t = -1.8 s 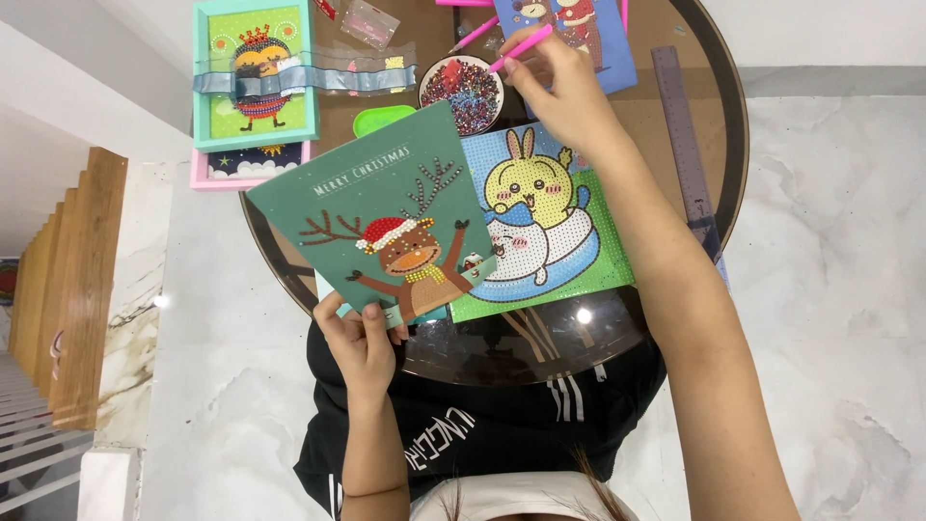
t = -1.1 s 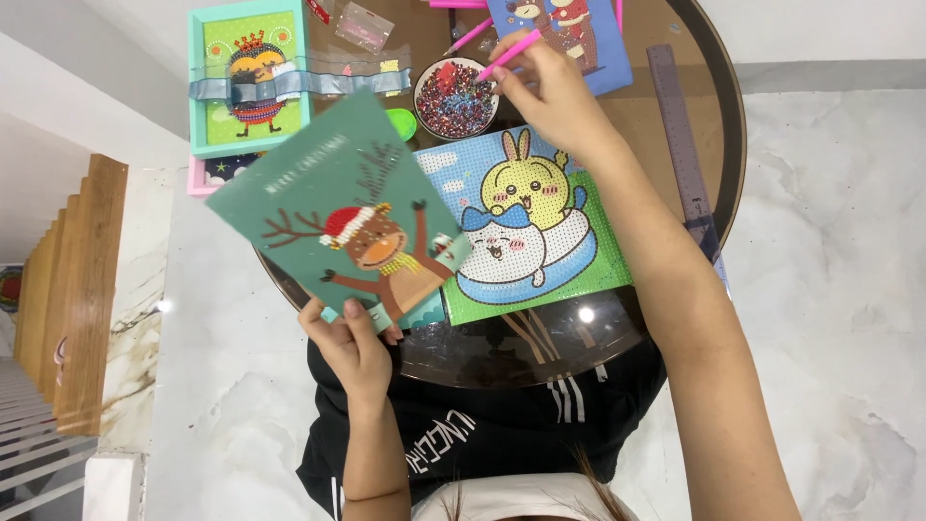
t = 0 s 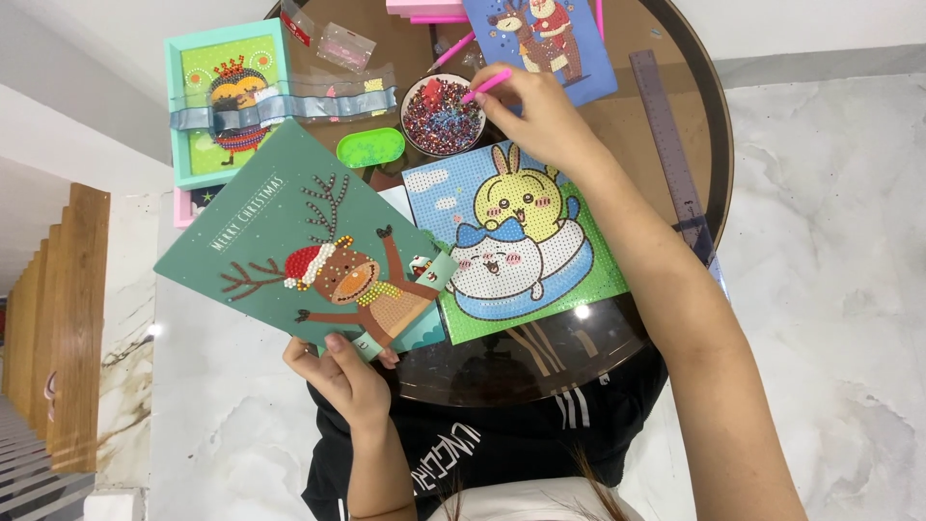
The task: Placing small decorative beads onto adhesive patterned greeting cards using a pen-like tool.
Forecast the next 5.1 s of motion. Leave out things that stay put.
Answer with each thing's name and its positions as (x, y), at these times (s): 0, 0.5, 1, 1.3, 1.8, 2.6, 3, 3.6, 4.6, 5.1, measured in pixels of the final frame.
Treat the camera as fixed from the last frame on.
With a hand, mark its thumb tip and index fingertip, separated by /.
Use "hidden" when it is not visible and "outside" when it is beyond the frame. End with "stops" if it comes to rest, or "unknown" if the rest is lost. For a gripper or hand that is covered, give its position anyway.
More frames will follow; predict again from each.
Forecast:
green reindeer Christmas card: (308, 250) (310, 247) (310, 247) (309, 247) (332, 240) (389, 248) (386, 250) (386, 253) stops
pink applicator pen: (486, 85) (487, 88) (484, 91) (485, 89) (510, 55) (441, 239) (438, 252) (434, 263) (434, 277) (865, 377)
left hand: (333, 338)/(319, 332) (335, 337)/(321, 331) (334, 336)/(321, 332) (335, 335)/(321, 332) (341, 327)/(317, 301) (363, 327)/(350, 288) (362, 330)/(349, 290) (359, 332)/(349, 293) (358, 335)/(348, 295) (359, 337)/(343, 299)
right hand: (480, 100)/(473, 92) (482, 105)/(473, 97) (480, 108)/(471, 99) (480, 106)/(471, 97) (494, 71)/(489, 60) (432, 250)/(414, 249) (427, 259)/(410, 261) (422, 267)/(405, 267) (420, 279)/(405, 276) (823, 425)/(739, 312)

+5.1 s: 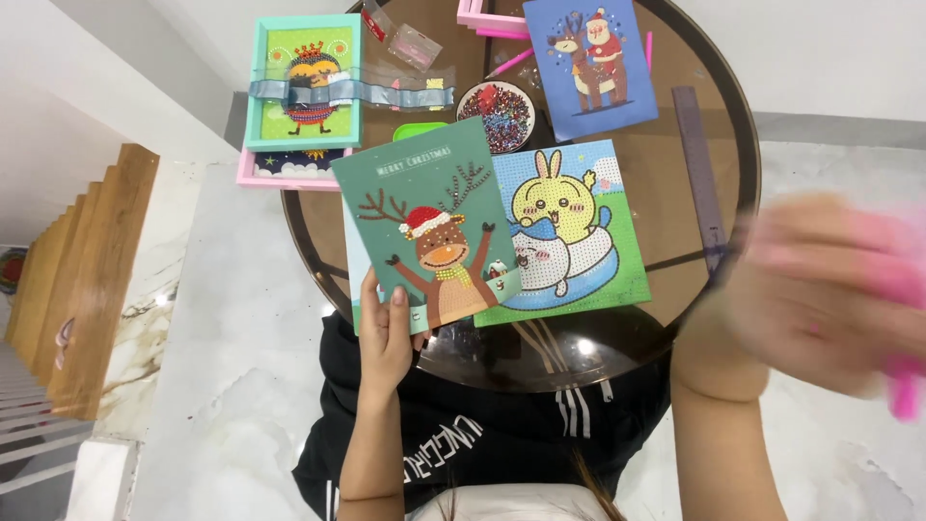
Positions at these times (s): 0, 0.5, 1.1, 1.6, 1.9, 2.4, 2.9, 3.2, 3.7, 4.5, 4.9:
green reindeer Christmas card: (425, 224) (490, 260) (518, 292) (535, 292) stops
pink applicator pen: (900, 326) (769, 290) (749, 277) (734, 342) (707, 334) (747, 323) (752, 316) (750, 313) (748, 310) (754, 297) (745, 283)
translucent purple ruler: (703, 195) (703, 195) (695, 203) (580, 304) (573, 335) (587, 314) (587, 306) (587, 306) (585, 312) (588, 303) (585, 292)
left hand: (400, 292)/(389, 256) (438, 303)/(427, 254) (475, 334)/(459, 287) (482, 362)/(494, 337) (513, 346)/(525, 309) (520, 344)/(524, 308) (519, 341)/(528, 307) (523, 349)/(529, 310) (520, 363)/(516, 323) (521, 357)/(516, 316) (513, 342)/(514, 301)
right hand: (855, 372)/(786, 269) (691, 288)/(741, 299) (713, 286)/(726, 296) (689, 360)/(741, 366) (665, 370)/(714, 364) (698, 336)/(740, 344) (693, 315)/(738, 334) (708, 311)/(742, 334) (711, 314)/(743, 334) (698, 295)/(731, 319) (701, 280)/(730, 313)

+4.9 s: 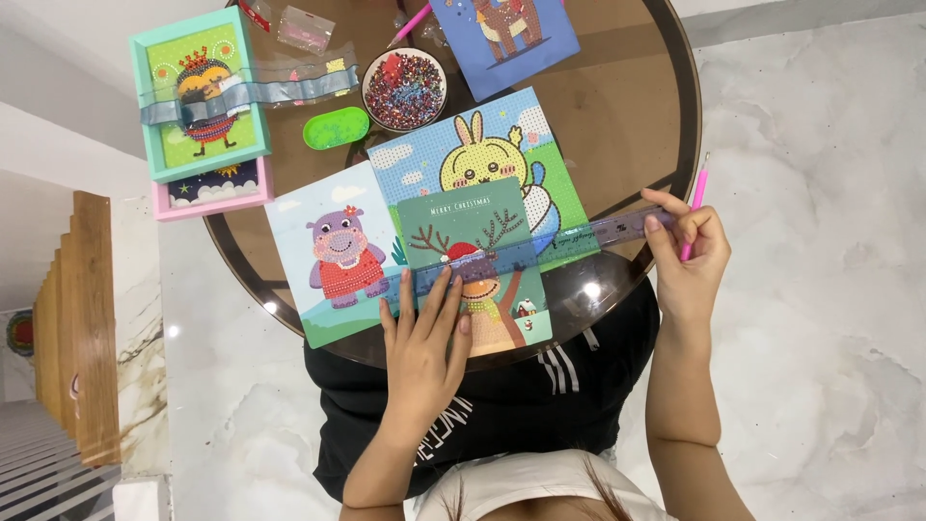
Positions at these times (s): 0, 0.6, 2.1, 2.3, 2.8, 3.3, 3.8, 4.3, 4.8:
pink applicator pen: (694, 208) (691, 185) (676, 154) (672, 151) (658, 182) (470, 219) (472, 211) (486, 236) (510, 258)
translucent purple ruler: (532, 253) (528, 234) (517, 212) (513, 210) (494, 211) (511, 202) (512, 200) (514, 227) (521, 241)
left hand: (469, 319)/(462, 277) (459, 303)/(457, 260) (463, 288)/(444, 241) (462, 289)/(438, 241) (428, 307)/(421, 279) (473, 333)/(454, 298) (474, 333)/(461, 300) (474, 334)/(461, 302) (471, 334)/(456, 307)
right hand: (651, 215)/(685, 243) (649, 196)/(689, 218) (621, 177)/(657, 187) (614, 174)/(651, 182) (584, 195)/(611, 198) (453, 293)/(479, 258) (452, 282)/(480, 254) (465, 307)/(496, 285) (484, 310)/(512, 296)

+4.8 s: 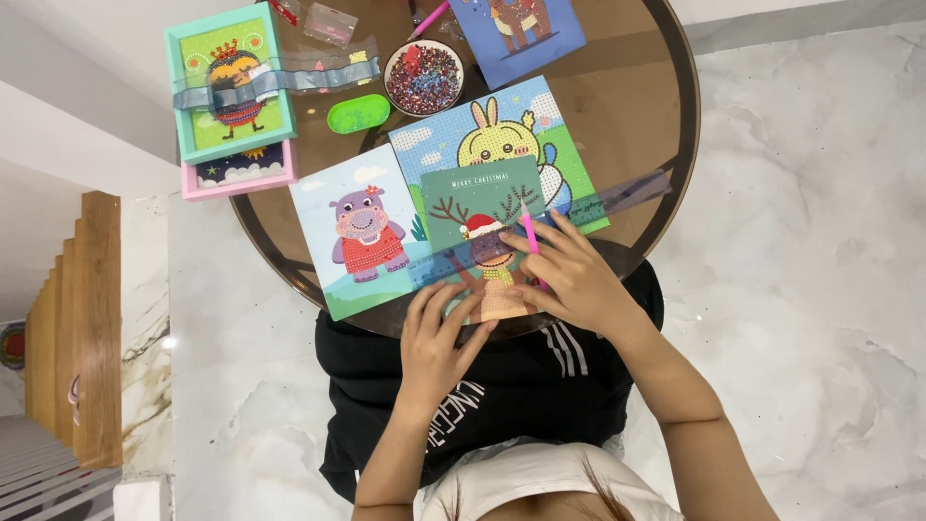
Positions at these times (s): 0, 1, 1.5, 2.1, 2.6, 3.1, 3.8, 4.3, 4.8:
pink applicator pen: (532, 245) (443, 162) (440, 166) (554, 51) outside outside outside (550, 27) (522, 62)
translucent purple ruler: (543, 229) (547, 228) (546, 230) (545, 228) (537, 232) (536, 230) (538, 238) (543, 250) (544, 251)
left hand: (494, 320)/(480, 292) (501, 316)/(488, 286) (501, 316)/(487, 286) (499, 316)/(481, 286) (495, 320)/(476, 284) (495, 320)/(468, 280) (471, 306)/(468, 285) (492, 323)/(478, 295) (485, 314)/(481, 298)
right hand: (508, 295)/(535, 281) (437, 155)/(433, 177) (433, 159)/(431, 181) (579, 32)/(537, 51) outside outside outside (555, 15)/(548, 14) (511, 90)/(509, 77)

